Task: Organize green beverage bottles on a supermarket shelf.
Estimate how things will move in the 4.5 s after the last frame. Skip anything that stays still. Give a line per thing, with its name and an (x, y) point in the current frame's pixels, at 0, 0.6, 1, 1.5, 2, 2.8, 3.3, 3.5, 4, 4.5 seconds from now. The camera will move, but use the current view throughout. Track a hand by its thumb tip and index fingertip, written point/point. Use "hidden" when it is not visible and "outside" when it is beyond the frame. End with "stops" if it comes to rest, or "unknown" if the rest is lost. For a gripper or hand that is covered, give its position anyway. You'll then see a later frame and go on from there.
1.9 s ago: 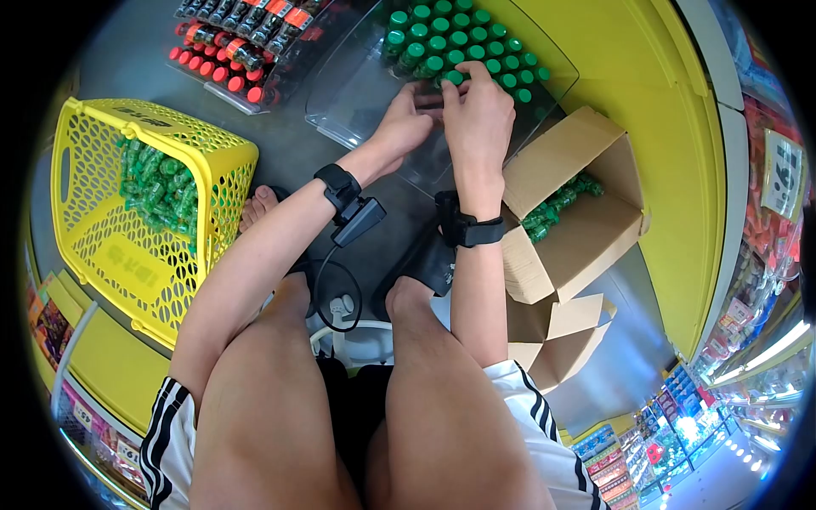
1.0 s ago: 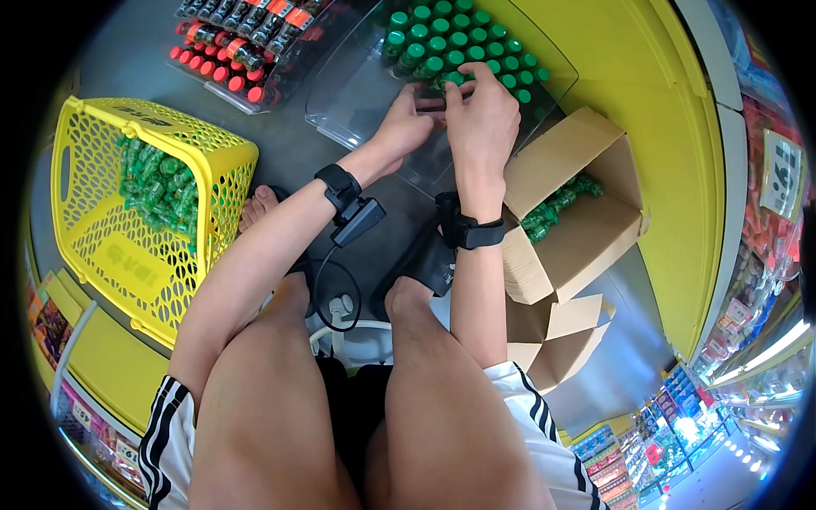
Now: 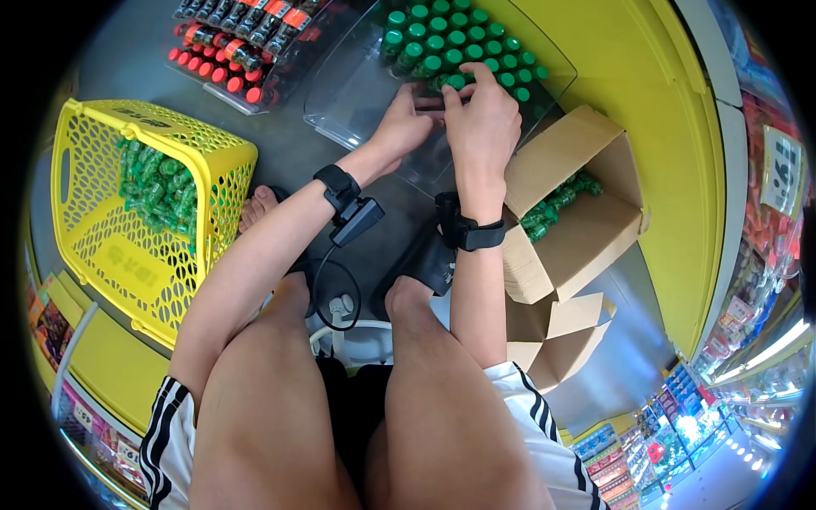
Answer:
small green bottle with green cap: (449, 85) (476, 103) (480, 114) (483, 114) stops
left hand: (438, 113)/(422, 82) (433, 126)/(438, 96) (452, 142)/(463, 112) (463, 147)/(467, 105) (458, 147)/(464, 106) (490, 134)/(496, 119) (554, 189)/(551, 177) (568, 208)/(566, 197) (572, 206)/(570, 202) (564, 206)/(559, 193)
right hand: (449, 89)/(467, 73) (475, 105)/(494, 96) (485, 114)/(500, 107) (491, 116)/(505, 109) (496, 113)/(506, 104) (498, 97)/(501, 93) (586, 188)/(587, 184) (598, 206)/(599, 202) (581, 203)/(586, 191) (584, 200)/(580, 191)

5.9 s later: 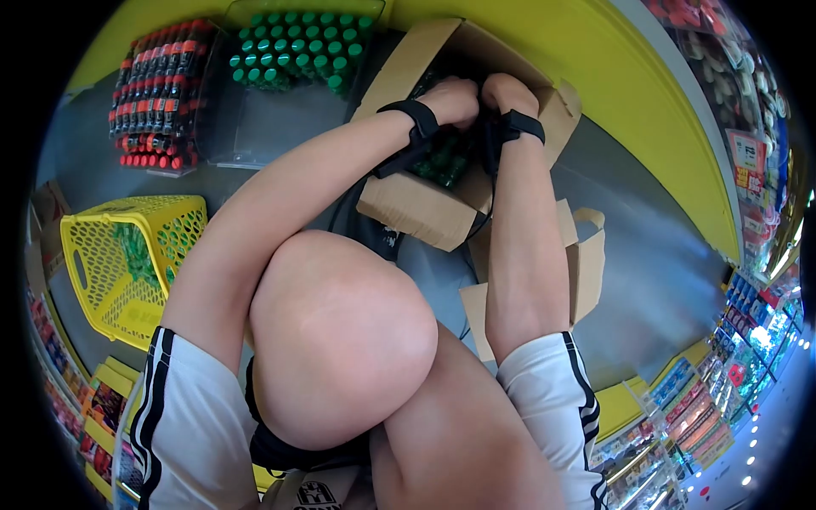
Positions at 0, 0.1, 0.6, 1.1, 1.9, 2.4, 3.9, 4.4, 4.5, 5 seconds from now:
small green bottle with green cap: hidden hidden hidden hidden (413, 93) (371, 102) (295, 84) stops
left hand: (459, 124)/(462, 104) (454, 113)/(459, 106) (463, 98)/(467, 95) (405, 111)/(422, 95) (360, 106)/(371, 80) (332, 111)/(338, 87) (303, 114)/(288, 91) (305, 115)/(297, 88) stops
right hand: (492, 95)/(491, 98) (490, 94)/(489, 96) (485, 101)/(480, 111) (480, 103)/(467, 104) (450, 92)/(445, 89) (404, 104)/(409, 98) (283, 81)/(285, 67) (281, 81)/(287, 63) (283, 83)/(290, 64) (289, 81)/(290, 62)

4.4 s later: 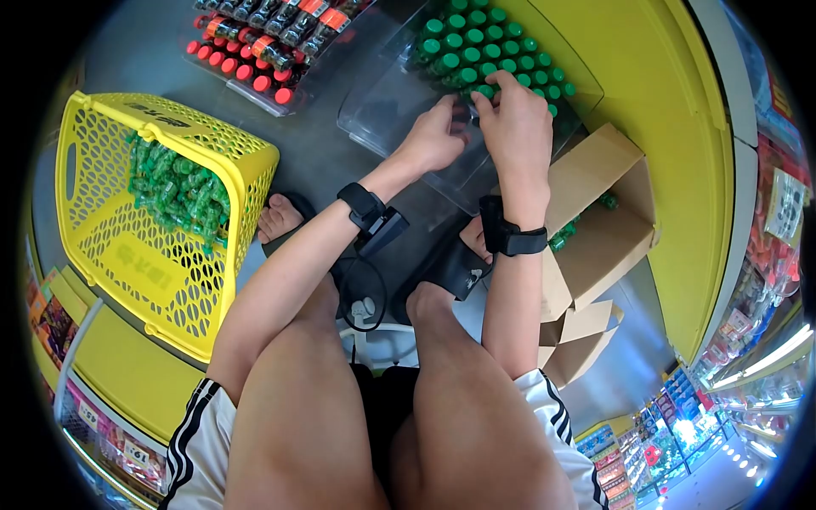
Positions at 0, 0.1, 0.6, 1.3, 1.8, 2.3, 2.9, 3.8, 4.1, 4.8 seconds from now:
left hand: (463, 133)/(460, 95) (464, 133)/(460, 95) (466, 137)/(461, 95) (464, 138)/(458, 92) (465, 139)/(458, 93) (466, 139)/(456, 92) (468, 138)/(453, 88) (468, 139)/(462, 96) (455, 133)/(457, 97) (441, 149)/(453, 105)

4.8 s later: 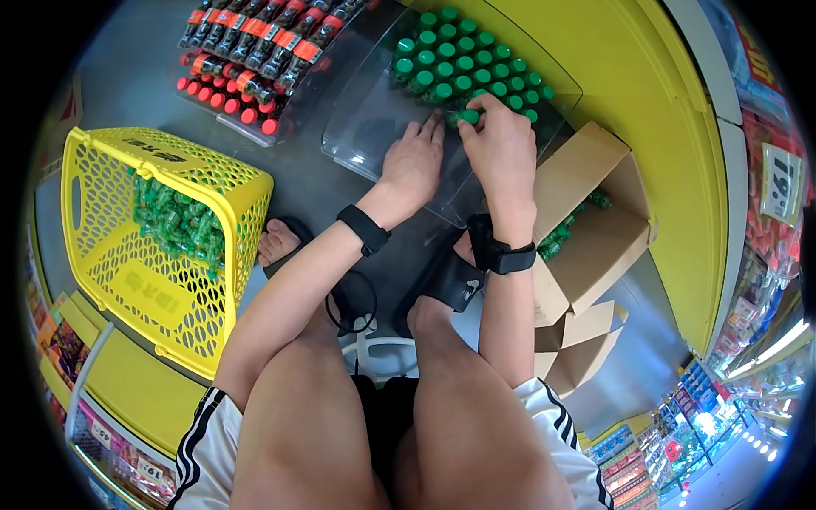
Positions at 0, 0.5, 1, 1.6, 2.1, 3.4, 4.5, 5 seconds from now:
left hand: (426, 165)/(435, 120) (426, 153)/(434, 118) (425, 156)/(434, 119) (425, 160)/(437, 116) (426, 155)/(435, 118) (429, 169)/(433, 131) (555, 219)/(553, 214) (583, 245)/(588, 240)
right hand: (466, 119)/(475, 104) (460, 110)/(470, 93) (458, 107)/(468, 90) (459, 110)/(473, 94) (459, 110)/(472, 95) (463, 117)/(478, 95) (589, 215)/(597, 223) (597, 234)/(601, 230)

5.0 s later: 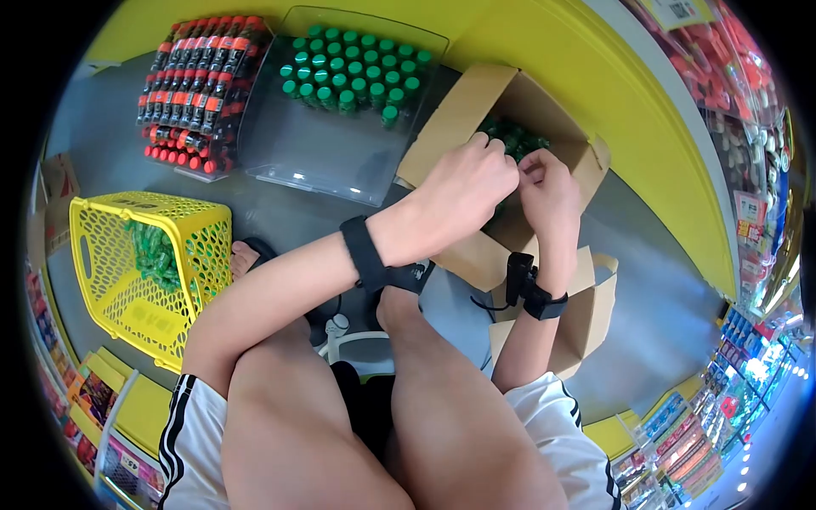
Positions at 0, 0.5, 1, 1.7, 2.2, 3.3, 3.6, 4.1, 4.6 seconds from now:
small green bottle with green cap: hidden hidden hidden hidden hidden (511, 135) (497, 126) (448, 132) (395, 126)
left hand: (487, 178)/(492, 172) (501, 169)/(506, 155) (498, 184)/(495, 156) (490, 149)/(498, 133) (502, 144)/(499, 133) (485, 162)/(488, 124) (459, 146)/(466, 112) (395, 139)/(421, 110) (370, 140)/(376, 113)
right hand: (517, 168)/(522, 163) (534, 162)/(519, 136) (523, 169)/(511, 156) (509, 185)/(509, 173) (493, 183)/(494, 165) (485, 151)/(497, 135) (470, 141)/(480, 134) (479, 125)/(477, 121) (404, 118)/(418, 108)

